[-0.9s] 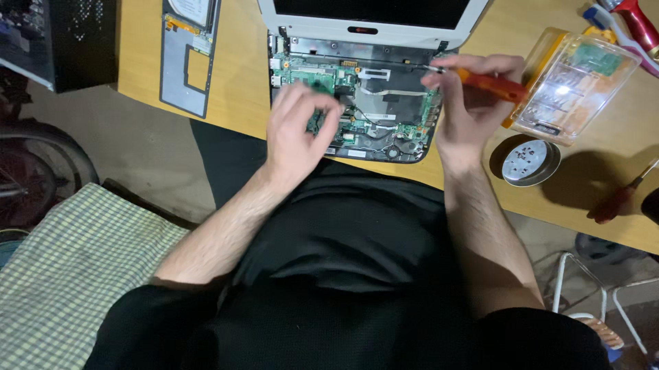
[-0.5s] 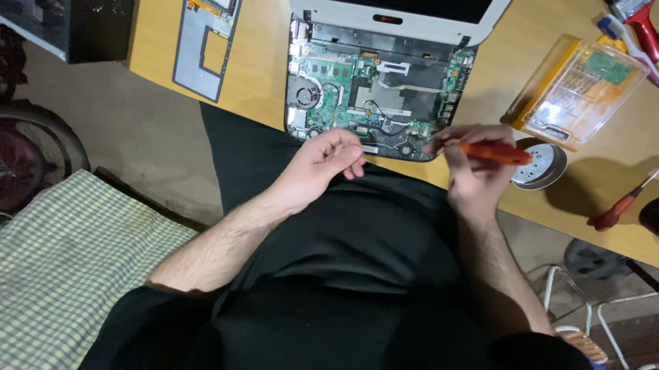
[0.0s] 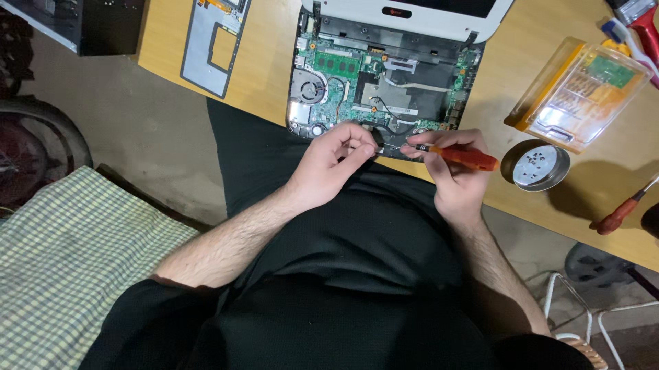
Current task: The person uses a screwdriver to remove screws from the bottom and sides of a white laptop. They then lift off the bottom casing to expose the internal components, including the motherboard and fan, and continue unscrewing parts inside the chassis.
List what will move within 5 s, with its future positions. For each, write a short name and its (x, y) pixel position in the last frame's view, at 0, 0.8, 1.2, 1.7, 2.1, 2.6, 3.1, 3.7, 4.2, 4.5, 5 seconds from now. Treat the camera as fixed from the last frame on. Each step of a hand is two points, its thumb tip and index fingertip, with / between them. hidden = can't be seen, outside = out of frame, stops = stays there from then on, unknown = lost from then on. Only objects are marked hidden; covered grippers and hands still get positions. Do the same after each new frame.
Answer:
red and orange screwdriver: (453, 155) (459, 153) (461, 148) (455, 146) (439, 156) (417, 152) (411, 164) (418, 174) stops
left hand: (370, 150)/(374, 150) (369, 150)/(375, 148) (367, 138)/(376, 138) (368, 136)/(377, 135) (364, 129)/(374, 131) (369, 134)/(377, 132) (378, 146)/(383, 142) stops
right hand: (427, 154)/(441, 151) (434, 151)/(440, 153) (434, 145)/(440, 146) (424, 145)/(432, 146) (411, 145)/(402, 148) (379, 148)/(383, 149) (387, 149)/(384, 148) (391, 156)/(395, 164) (387, 157)/(394, 164) stops

